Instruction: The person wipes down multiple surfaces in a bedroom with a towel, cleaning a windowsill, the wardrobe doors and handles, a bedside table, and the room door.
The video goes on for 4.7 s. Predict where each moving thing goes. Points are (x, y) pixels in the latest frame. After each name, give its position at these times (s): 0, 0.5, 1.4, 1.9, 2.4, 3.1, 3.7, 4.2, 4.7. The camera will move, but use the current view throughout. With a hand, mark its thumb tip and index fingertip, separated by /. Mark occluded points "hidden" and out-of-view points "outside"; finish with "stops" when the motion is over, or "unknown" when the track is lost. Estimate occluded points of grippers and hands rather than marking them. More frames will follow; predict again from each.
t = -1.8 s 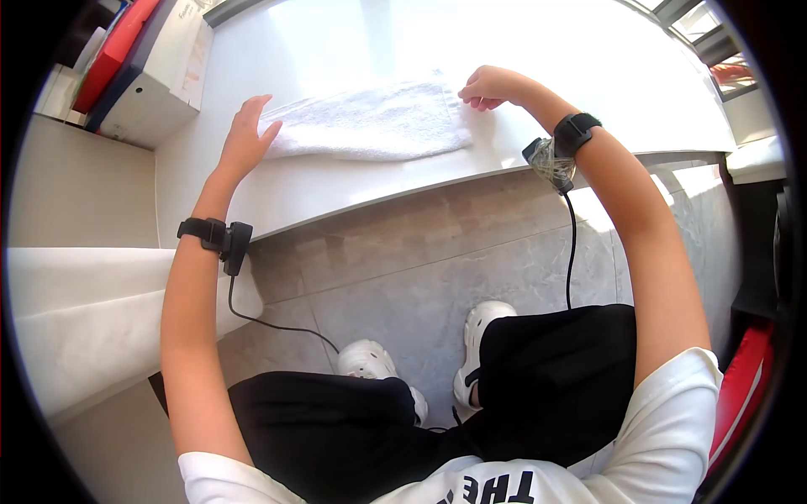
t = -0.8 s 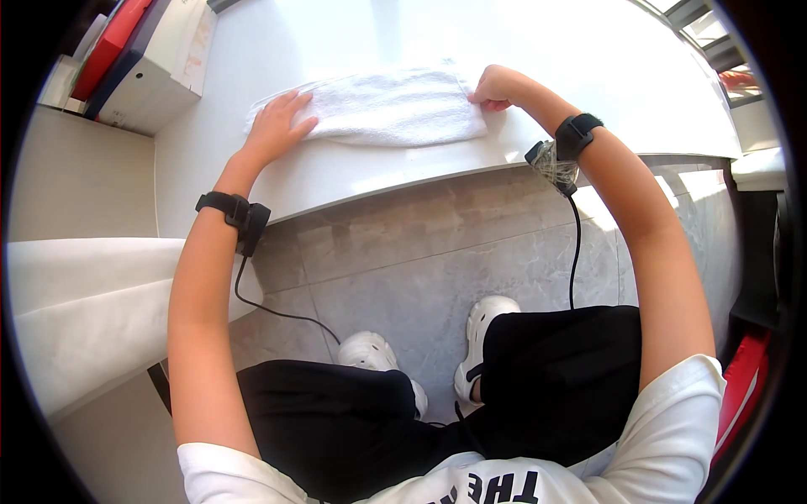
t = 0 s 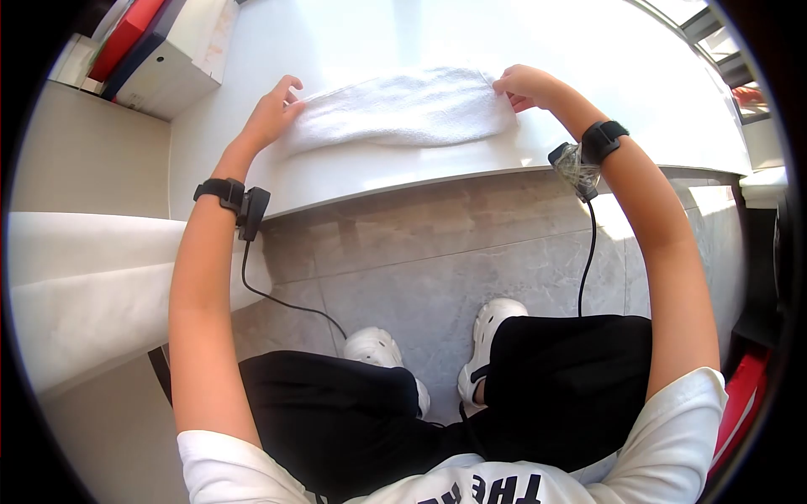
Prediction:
white towel: (398, 110) (405, 108) (422, 105) (407, 116) (377, 59) (382, 46) (369, 58) (370, 46) (364, 23)
left hand: (304, 106)/(297, 103) (310, 112)/(299, 117) (329, 114)/(324, 123) (334, 121)/(310, 126) (270, 72)/(271, 81) (237, 77)/(247, 83) (236, 83)/(246, 88) (235, 63)/(236, 76) (217, 41)/(212, 50)
right hand: (491, 89)/(498, 92) (504, 109)/(512, 107) (498, 60)/(487, 40) (476, 57)/(451, 47) (495, 17)/(489, 13) outside outside outside outside

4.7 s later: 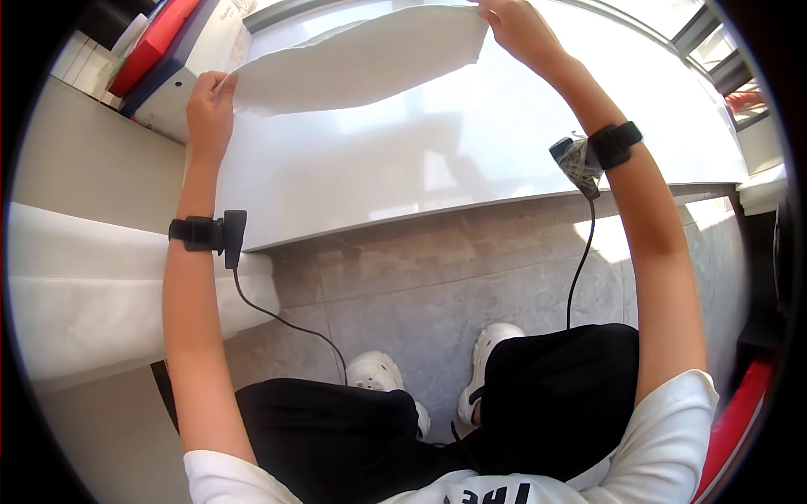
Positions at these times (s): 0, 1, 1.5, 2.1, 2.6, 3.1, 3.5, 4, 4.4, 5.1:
white towel: (359, 63) (387, 146) (391, 146) (388, 146) (385, 162) (384, 148) (369, 231) hidden hidden hidden
left hand: (233, 73)/(228, 81) (301, 214)/(305, 208) (375, 151)/(376, 124) (332, 158)/(330, 129) (359, 198)/(362, 156) (357, 179)/(360, 149) (363, 228)/(354, 209) unknown
right hand: (483, 6)/(474, 2) (502, 147)/(496, 142) (416, 127)/(412, 98) (442, 119)/(439, 92) (425, 168)/(412, 134) (413, 145)/(412, 117) (384, 215)/(381, 236) unknown

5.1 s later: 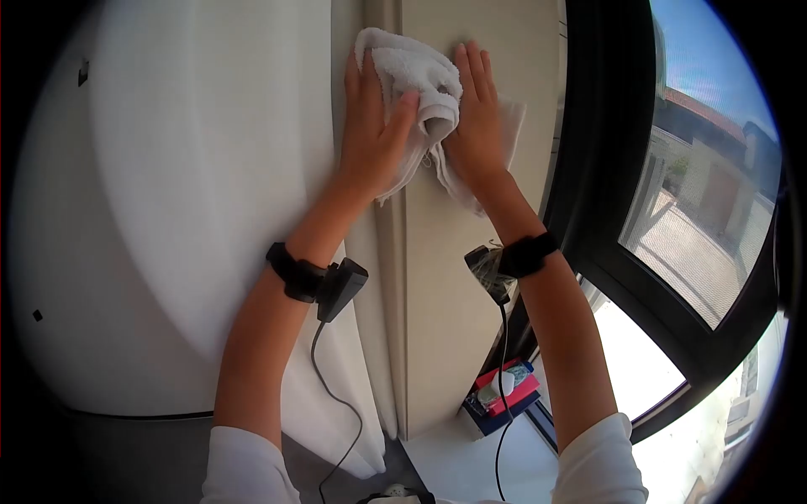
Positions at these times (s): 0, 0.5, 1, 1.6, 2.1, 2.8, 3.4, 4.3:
white towel: (429, 103) (425, 119) (422, 205) (410, 139) (413, 245) (466, 137) (506, 243) (536, 166)
left hand: (406, 98)/(373, 52) (390, 127)/(376, 82) (394, 203)/(393, 166) (415, 195)/(405, 164) (417, 278)/(411, 246) (460, 156)/(458, 123) (502, 241)/(516, 228) (527, 169)/(543, 142)
right hand: (440, 95)/(456, 49) (454, 159)/(459, 125) (446, 235)/(447, 207) (420, 129)/(409, 105) (412, 248)/(396, 234) (457, 143)/(475, 112) (493, 255)/(522, 243) (526, 182)/(536, 166)

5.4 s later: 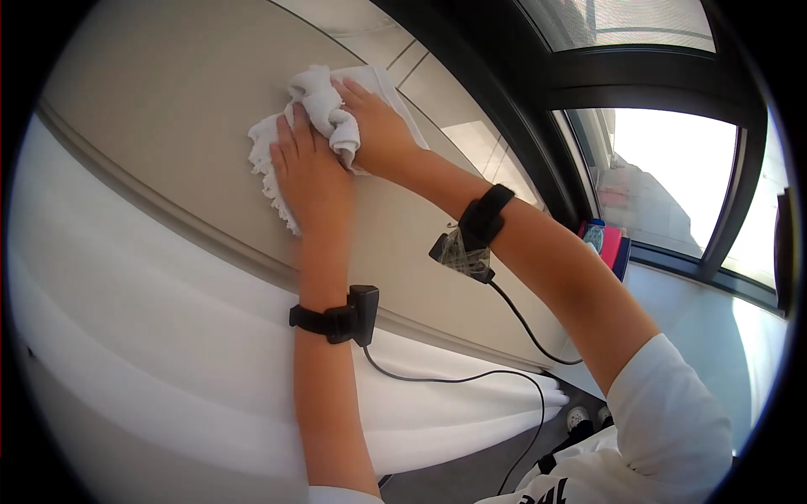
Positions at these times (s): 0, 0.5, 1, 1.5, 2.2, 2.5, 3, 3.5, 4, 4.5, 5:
white towel: (328, 123) (337, 123) (339, 122) (436, 191) (509, 332) (539, 385) (506, 497) outside outside outside outside
left hand: (336, 144)/(315, 111) (369, 147)/(351, 138) (354, 160)/(349, 149) (431, 225)/(432, 193) (508, 355)/(507, 338) (539, 423)/(537, 402) outside unknown
right hand: (340, 138)/(327, 109) (356, 109)/(350, 96) (361, 115)/(349, 103) (477, 173)/(463, 150) (526, 326)/(518, 320) (551, 359)/(539, 363) (517, 486)/(502, 493) outside outside outside outside

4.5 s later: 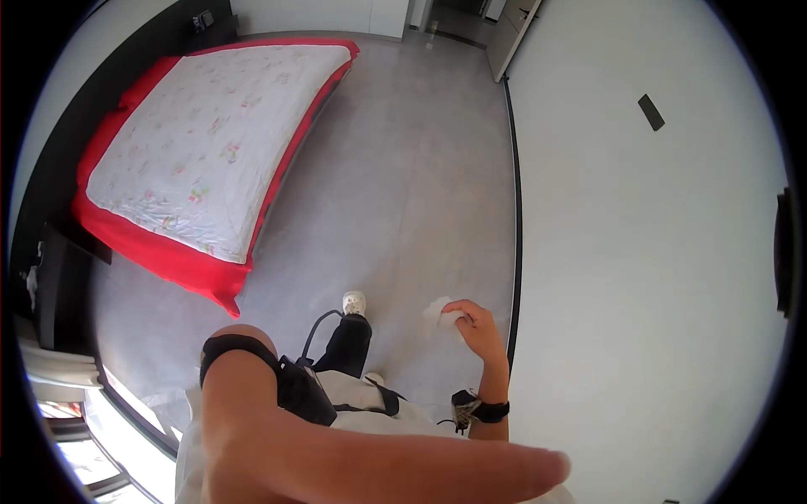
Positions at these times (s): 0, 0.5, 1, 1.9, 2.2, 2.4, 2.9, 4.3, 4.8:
white towel: (441, 315) (455, 157) (493, 91) outside outside outside outside outside outside
right hand: (460, 323)/(446, 312) (488, 162)/(477, 151) (503, 89)/(496, 85) outside outside outside outside outside outside

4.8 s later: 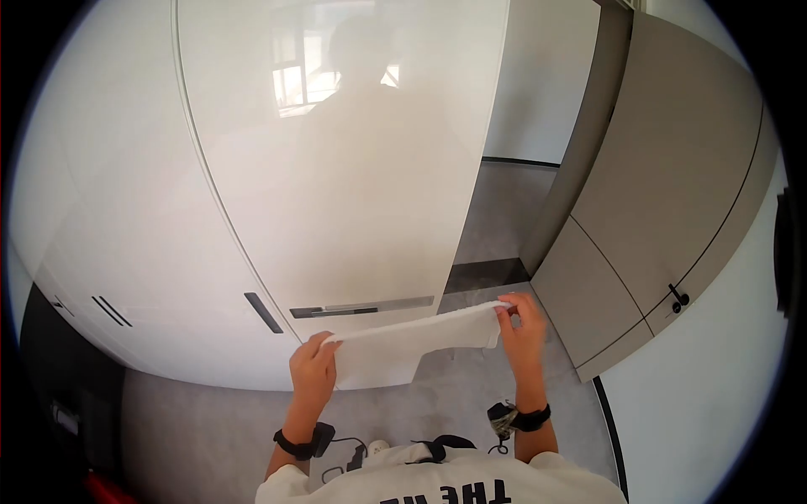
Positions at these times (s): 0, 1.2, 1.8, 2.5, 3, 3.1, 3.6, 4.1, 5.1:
white towel: (414, 340) (400, 173) (396, 82) (321, 166) (193, 137) (181, 151) (188, 202) (203, 218) (246, 253)
left hand: (331, 351)/(337, 343) (373, 177)/(362, 139) (378, 88)/(361, 38) (300, 183)/(286, 139) (204, 172)/(191, 162) (206, 183)/(196, 175) (220, 225)/(206, 202) (232, 239)/(219, 214) (262, 261)/(244, 239)
right hand: (501, 307)/(504, 299) (419, 180)/(430, 136) (426, 94)/(426, 41) (373, 169)/(354, 122) (185, 96)/(164, 46) (167, 123)/(144, 78) (183, 189)/(164, 148) (213, 209)/(188, 191) (265, 254)/(243, 240)

